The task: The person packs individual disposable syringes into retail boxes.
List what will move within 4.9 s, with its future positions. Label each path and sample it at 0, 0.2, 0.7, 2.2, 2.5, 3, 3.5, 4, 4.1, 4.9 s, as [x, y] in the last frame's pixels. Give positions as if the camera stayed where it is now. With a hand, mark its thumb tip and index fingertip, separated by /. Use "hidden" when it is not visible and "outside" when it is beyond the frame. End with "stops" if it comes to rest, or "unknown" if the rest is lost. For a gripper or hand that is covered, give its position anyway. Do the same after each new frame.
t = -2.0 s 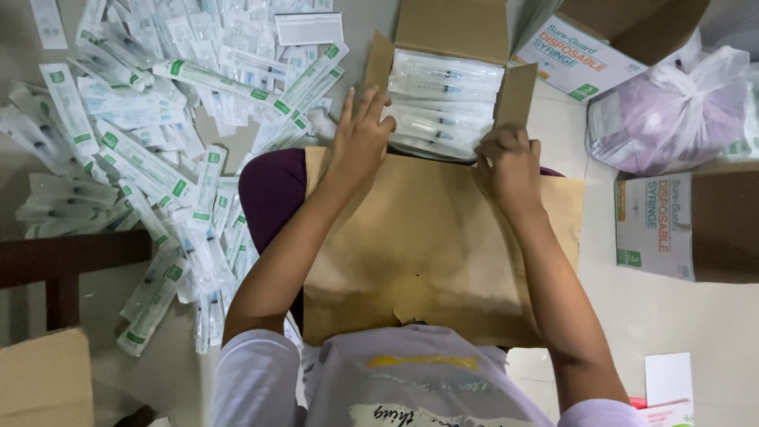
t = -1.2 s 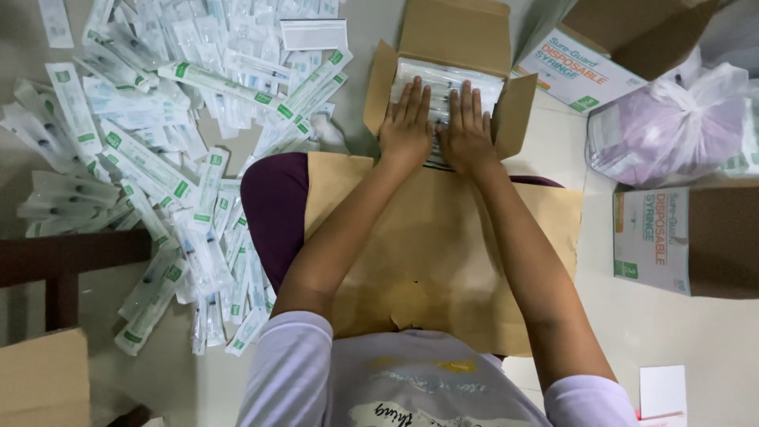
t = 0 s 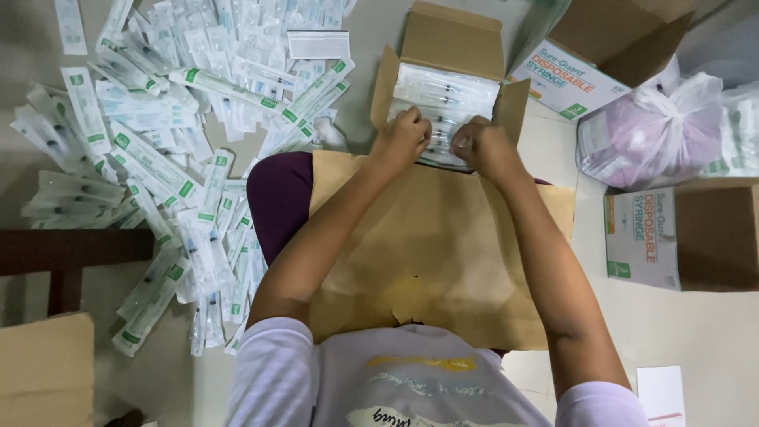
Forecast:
left hand: [427, 142]/[424, 136] [423, 143]/[422, 140] [354, 69]/[348, 57] [411, 94]/[416, 52] [407, 87]/[395, 47] [401, 84]/[396, 48] [397, 84]/[396, 48] [400, 86]/[397, 46] [401, 86]/[399, 45] [404, 71]/[406, 56]
right hand: [454, 152]/[456, 144] [453, 153]/[450, 147] [548, 116]/[544, 106] [488, 96]/[521, 80] [488, 92]/[505, 75] stops

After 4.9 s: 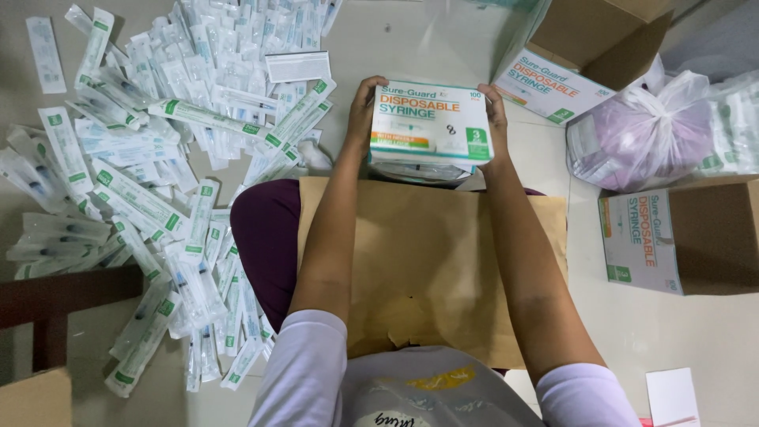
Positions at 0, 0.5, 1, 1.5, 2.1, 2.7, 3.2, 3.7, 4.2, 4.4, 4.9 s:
left hand: [384, 95]/[385, 81] [386, 101]/[387, 88] [389, 106]/[398, 90] [406, 113]/[394, 88] [410, 161]/[427, 124] [401, 171]/[421, 140] [402, 172]/[421, 138] [381, 172]/[421, 142] [381, 163]/[421, 126] [381, 164]/[420, 128] [395, 167]/[413, 141]
right hand: [470, 106]/[479, 86] [474, 107]/[478, 87] [501, 106]/[481, 87] [472, 103]/[478, 89] [468, 153]/[463, 110] [474, 167]/[463, 134] [474, 170]/[465, 136] [473, 174]/[466, 135] stops

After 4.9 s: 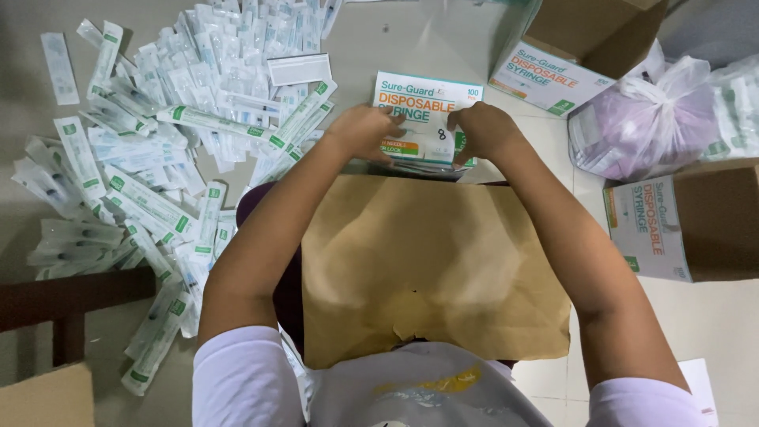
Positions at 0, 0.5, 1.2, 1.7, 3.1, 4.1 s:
Sure-Guard syringe box marked 8: [427, 122] [425, 119] [424, 121] [427, 120] [431, 116] [445, 60]
left hand: [387, 163]/[405, 137] [408, 172]/[409, 144] [415, 175]/[413, 148] [420, 156]/[415, 145] [414, 146]/[423, 125] [432, 78]/[432, 69]
right hand: [462, 169]/[452, 131] [465, 166]/[462, 127] [467, 163]/[459, 130] [446, 183]/[455, 139] [445, 165]/[447, 121] [450, 115]/[464, 63]

